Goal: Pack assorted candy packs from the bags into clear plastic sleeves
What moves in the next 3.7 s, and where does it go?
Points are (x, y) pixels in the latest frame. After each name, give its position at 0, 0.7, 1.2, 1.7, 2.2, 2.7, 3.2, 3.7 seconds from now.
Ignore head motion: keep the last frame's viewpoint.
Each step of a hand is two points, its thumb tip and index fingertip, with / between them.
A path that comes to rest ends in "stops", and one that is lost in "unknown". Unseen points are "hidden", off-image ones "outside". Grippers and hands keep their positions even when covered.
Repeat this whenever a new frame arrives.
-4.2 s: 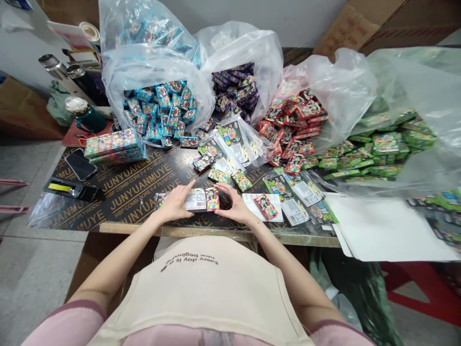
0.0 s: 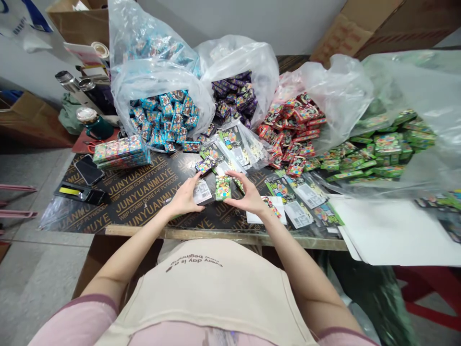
clear plastic sleeve with printed label: (192, 196) (191, 198) (192, 197) (194, 200) (199, 200) (202, 198) (214, 205) (216, 204)
green candy pack: (223, 187) (220, 192) (226, 184) (220, 194) (220, 196) hidden hidden hidden
left hand: (203, 208)/(202, 172) (202, 210)/(202, 172) (202, 208)/(201, 170) (204, 212)/(203, 172) (204, 214)/(205, 172) (209, 177)/(201, 165) (210, 178)/(208, 178) (216, 178)/(213, 177)
right hand: (224, 200)/(226, 172) (224, 203)/(222, 179) (225, 199)/(229, 174) (222, 207)/(221, 182) (221, 208)/(219, 182) (225, 174)/(224, 163) (230, 176)/(229, 173) (227, 178)/(227, 179)

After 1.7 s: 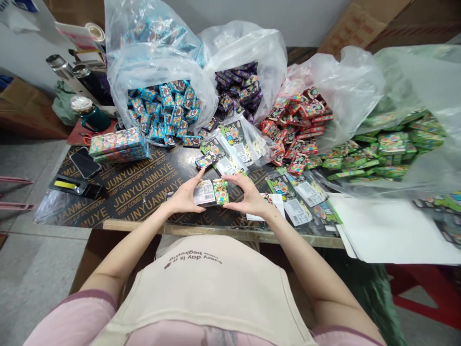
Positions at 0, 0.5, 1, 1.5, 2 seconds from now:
clear plastic sleeve with printed label: (194, 196) (199, 196) (202, 195) (215, 203) (217, 201)
left hand: (204, 208)/(204, 168) (204, 210)/(206, 168) (210, 173)/(202, 161) (211, 174)/(209, 174) (217, 175)/(214, 173)
right hand: (223, 204)/(222, 179) (222, 205)/(221, 178) (227, 171)/(226, 159) (232, 173)/(230, 169) (228, 175)/(228, 176)

